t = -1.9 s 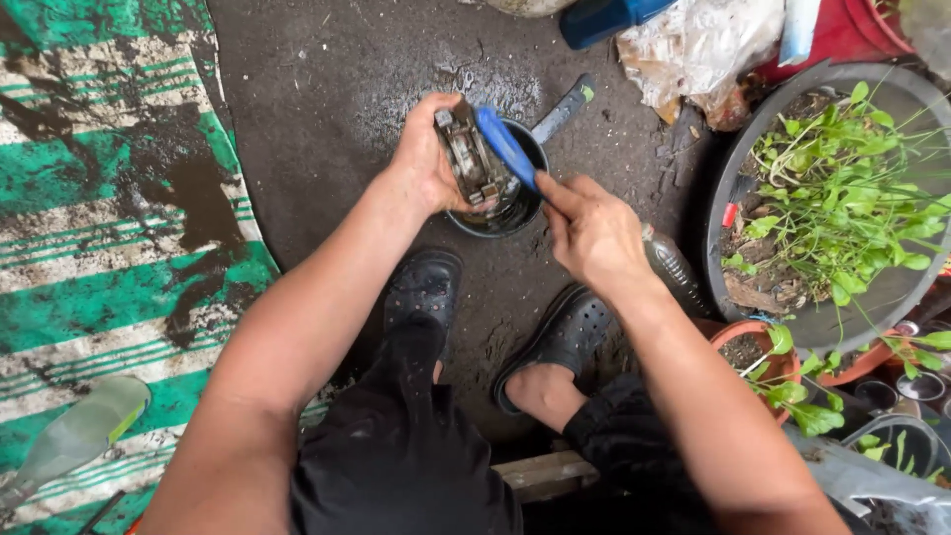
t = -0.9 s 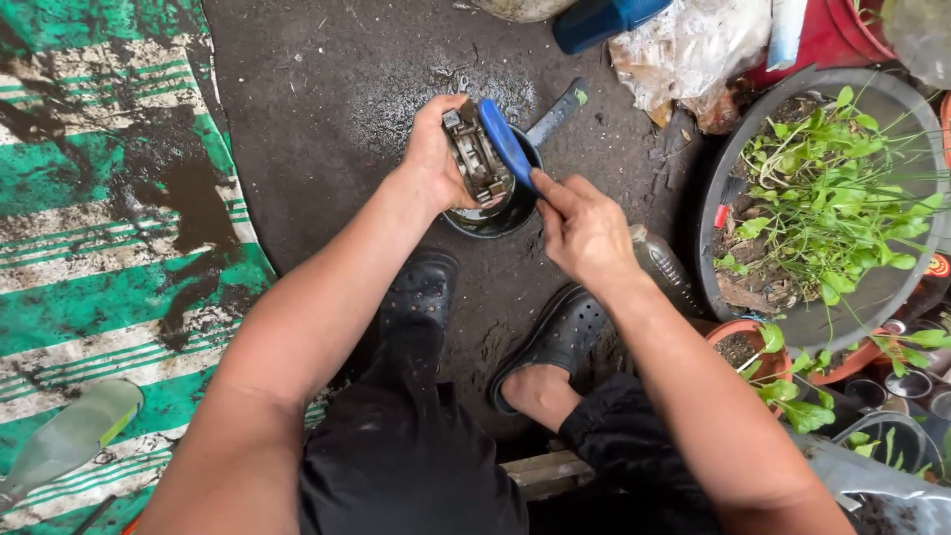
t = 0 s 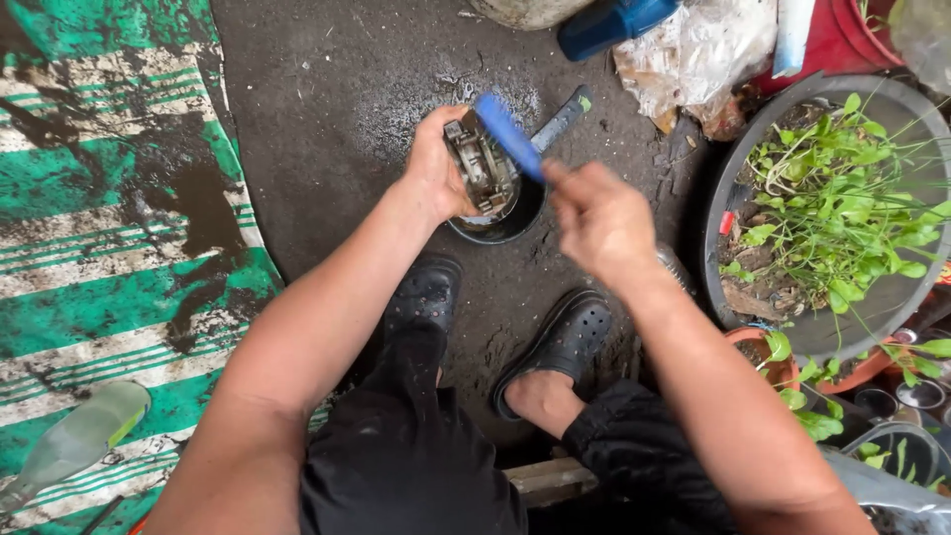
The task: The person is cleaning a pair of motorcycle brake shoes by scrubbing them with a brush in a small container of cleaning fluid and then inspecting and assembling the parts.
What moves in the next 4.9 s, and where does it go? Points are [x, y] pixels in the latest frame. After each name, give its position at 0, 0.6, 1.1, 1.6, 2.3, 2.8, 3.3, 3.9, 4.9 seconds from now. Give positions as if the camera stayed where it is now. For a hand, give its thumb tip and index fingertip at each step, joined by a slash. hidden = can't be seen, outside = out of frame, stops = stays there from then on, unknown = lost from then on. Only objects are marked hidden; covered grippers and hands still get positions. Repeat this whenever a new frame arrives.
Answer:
curved metal brake shoes: [480, 165] [471, 142] [462, 116] [468, 106] [477, 107] [490, 145] [464, 153] [467, 123] [468, 123]
blue-handled wire brush: [525, 152] [534, 168] [521, 208] [532, 167] [549, 170] [550, 121] [534, 161] [552, 186] [544, 172]
left hand: [463, 101]/[498, 131] [459, 92]/[466, 116] [444, 95]/[461, 75] [448, 106]/[465, 71] [442, 102]/[471, 69] [489, 121]/[511, 114] [475, 116]/[495, 109] [456, 108]/[471, 91] [455, 118]/[465, 100]
right hand: [562, 198]/[550, 169] [565, 209]/[552, 179] [550, 246]/[536, 220] [547, 221]/[545, 181] [553, 212]/[549, 192] [515, 158]/[526, 155] [569, 211]/[558, 169] [571, 226]/[565, 191] [555, 221]/[552, 183]

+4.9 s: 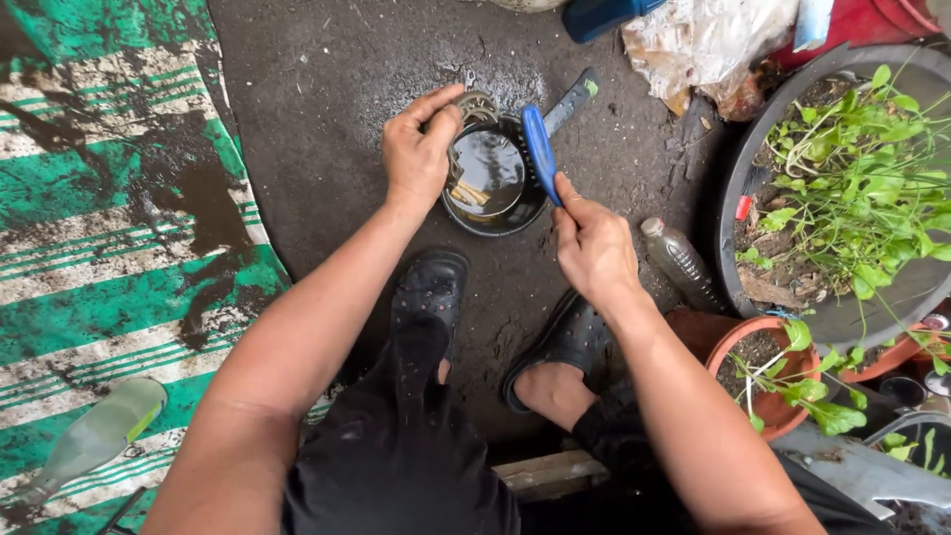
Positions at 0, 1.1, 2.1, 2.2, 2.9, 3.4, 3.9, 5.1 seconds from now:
curved metal brake shoes: [465, 119] [459, 129] [488, 151] [494, 151] [433, 134] [451, 146] [472, 153] [472, 149]
blue-handled wire brush: [545, 166] [559, 200] [523, 156] [523, 151] [518, 178] [518, 198] [524, 155] [520, 162]
left hand: [452, 114]/[461, 94] [444, 110]/[469, 91] [465, 145]/[493, 92] [486, 143]/[502, 90] [389, 76]/[429, 94] [424, 81]/[436, 93] [456, 83]/[456, 108] [463, 79]/[478, 107]
right hand: [557, 216]/[554, 177] [575, 238]/[570, 201] [490, 183]/[515, 180] [483, 182]/[511, 177] [531, 212]/[538, 193] [536, 228]/[531, 214] [546, 185]/[538, 155] [545, 201]/[540, 169]

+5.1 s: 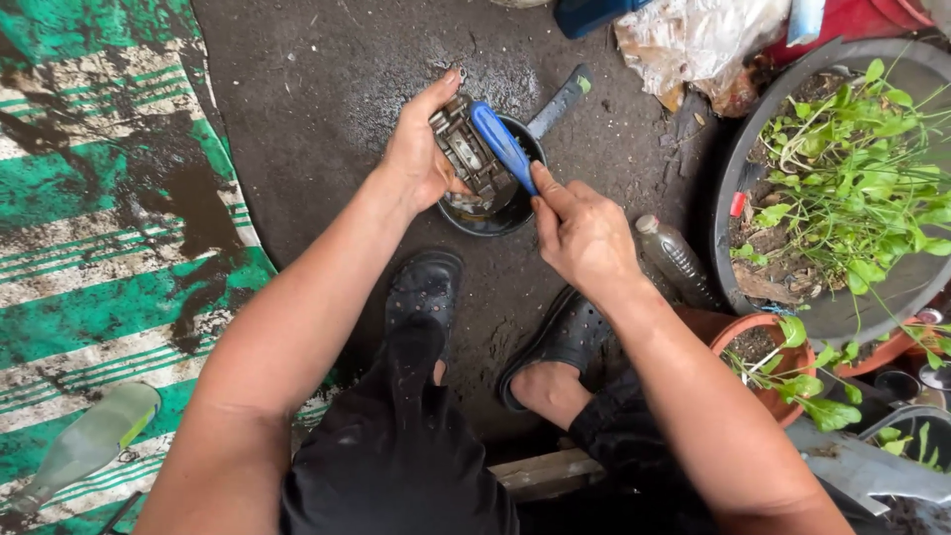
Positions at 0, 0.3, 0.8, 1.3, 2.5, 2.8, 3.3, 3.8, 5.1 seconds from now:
curved metal brake shoes: [467, 147] [465, 143] [471, 133] [462, 106] [465, 142] [463, 125] [470, 118] [443, 117] [485, 146]
blue-handled wire brush: [516, 160] [510, 143] [530, 158] [528, 191] [526, 157] [527, 154] [539, 189] [509, 200] [550, 216]
left hand: [456, 76]/[472, 105] [448, 78]/[460, 101] [463, 99]/[467, 88] [440, 91]/[460, 68] [451, 91]/[468, 109] [457, 102]/[462, 89] [450, 111]/[464, 78] [406, 84]/[443, 74] [480, 168]/[474, 114]
right hand: [540, 200]/[536, 167] [540, 176]/[539, 149] [554, 191]/[546, 162] [554, 236]/[548, 218] [560, 177]/[548, 161] [559, 182]/[554, 166] [569, 222]/[559, 211] [535, 234]/[525, 214] [559, 257]/[558, 223]

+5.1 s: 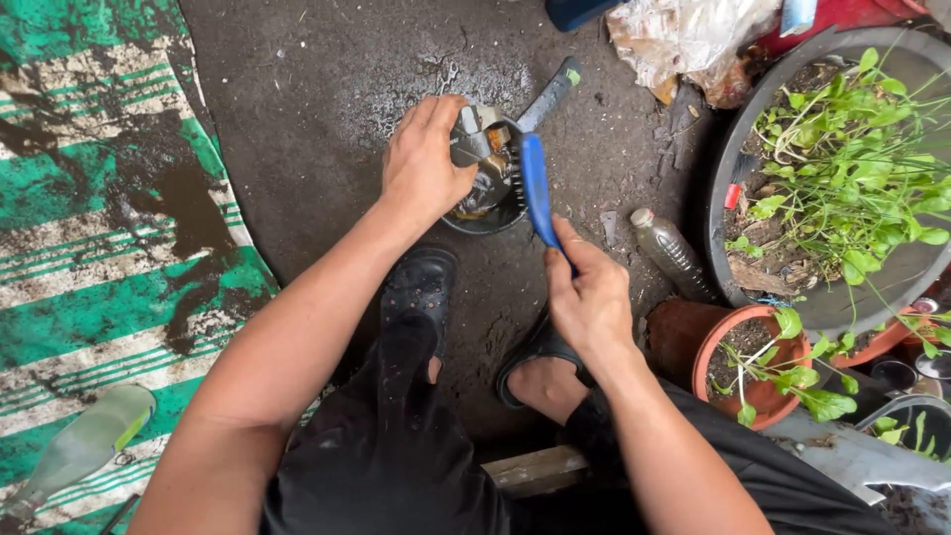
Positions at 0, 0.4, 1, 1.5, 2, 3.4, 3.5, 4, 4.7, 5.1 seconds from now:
curved metal brake shoes: [475, 141] [481, 143] [486, 140] [484, 136] [458, 131] [478, 145] [476, 145] [474, 148] [464, 138] [461, 134]
blue-handled wire brush: [541, 211] [553, 169] [532, 147] [539, 113] [552, 160] [518, 200] [512, 194] [502, 175] [499, 178] [491, 166]
left hand: [471, 164]/[464, 109] [474, 171]/[472, 116] [482, 168]/[475, 109] [480, 168]/[475, 112] [466, 151]/[455, 102] [458, 98]/[470, 96] [460, 98]/[476, 95] [459, 101]/[465, 123] [448, 93]/[452, 107] [441, 89]/[444, 108]
right hand: [551, 252]/[549, 217] [565, 213]/[561, 181] [550, 184]/[549, 155] [560, 158]/[557, 131] [570, 197]/[555, 176] [536, 249]/[533, 209] [532, 248]/[529, 209] [517, 216]/[510, 182] [514, 211]/[506, 186] [513, 201]/[503, 176]

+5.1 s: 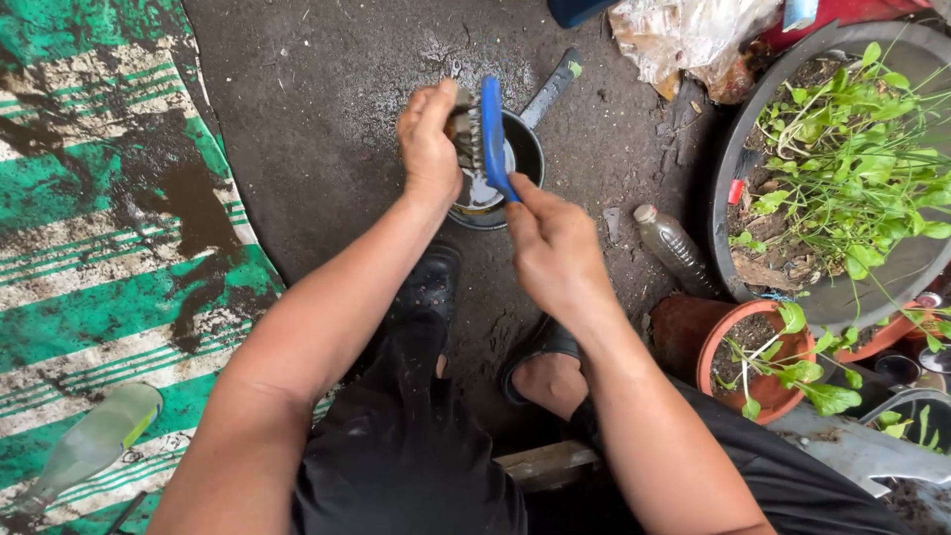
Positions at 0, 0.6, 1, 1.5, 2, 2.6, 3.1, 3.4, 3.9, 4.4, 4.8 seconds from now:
curved metal brake shoes: [465, 129] [465, 133] [458, 123] [443, 115] [439, 119] [456, 128] [454, 127] [433, 118] [433, 122] [451, 128] [455, 130]
blue-handled wire brush: [496, 160] [498, 132] [531, 124] [478, 182] [495, 132] [512, 181] [512, 122] [511, 198] [510, 196] [503, 142] [514, 136]
left hand: [445, 84]/[449, 103] [437, 80]/[439, 100] [424, 70]/[433, 91] [391, 65]/[414, 76] [389, 73]/[414, 86] [408, 78]/[427, 99] [410, 82]/[439, 97] [363, 63]/[402, 85] [376, 73]/[411, 86] [398, 78]/[434, 94] [412, 83]/[440, 101]
right hand: [518, 196]/[508, 171] [515, 178]/[503, 148] [551, 173]/[528, 152] [495, 215]/[497, 213] [518, 182]/[517, 149] [526, 210]/[525, 178] [525, 169]/[524, 140] [534, 227]/[529, 218] [527, 229]/[524, 198] [517, 186]/[519, 155] [525, 183]/[532, 153]

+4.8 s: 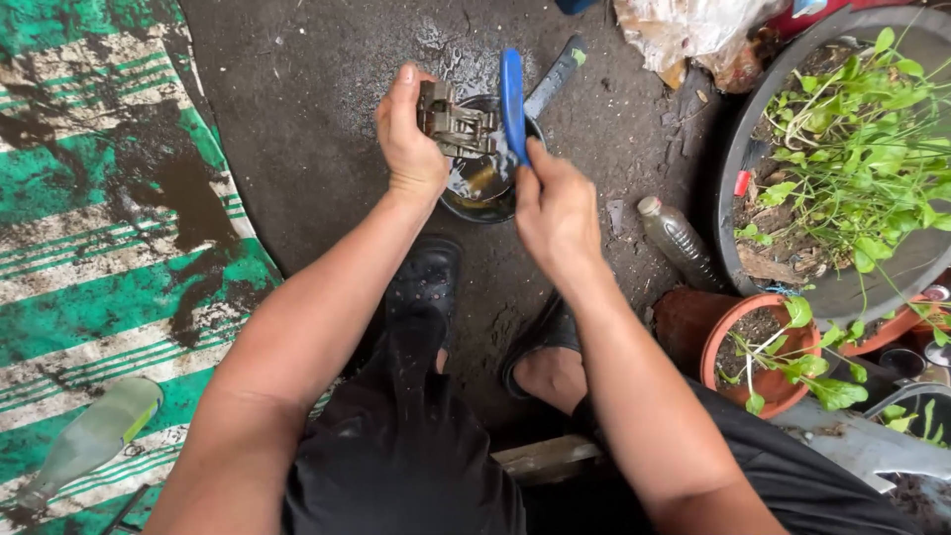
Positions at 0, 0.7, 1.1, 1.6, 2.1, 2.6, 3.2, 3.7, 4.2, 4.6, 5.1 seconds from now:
curved metal brake shoes: [455, 122] [451, 114] [463, 114] [454, 110] [446, 115] [438, 103] [427, 103] [458, 119] [499, 120] [490, 144] [435, 132]
blue-handled wire brush: [516, 128] [490, 136] [504, 117] [516, 159] [515, 187] [515, 188] [489, 121] [549, 156] [574, 93] [536, 100] [526, 125]
left hand: [411, 72]/[439, 91] [417, 65]/[431, 93] [431, 68]/[444, 98] [422, 64]/[441, 96] [403, 65]/[425, 87] [402, 60]/[417, 79] [370, 48]/[399, 60] [385, 45]/[423, 56] [474, 112]/[489, 100] [459, 140]/[480, 91] [446, 143]/[438, 95]
right hand: [527, 175]/[534, 144] [501, 183]/[507, 146] [516, 166]/[521, 134] [521, 201]/[526, 174] [533, 227]/[523, 217] [523, 235]/[526, 197] [504, 170]/[510, 134] [530, 186]/[540, 190] [544, 126]/[551, 114] [512, 144]/[517, 126] [529, 182]/[527, 167]

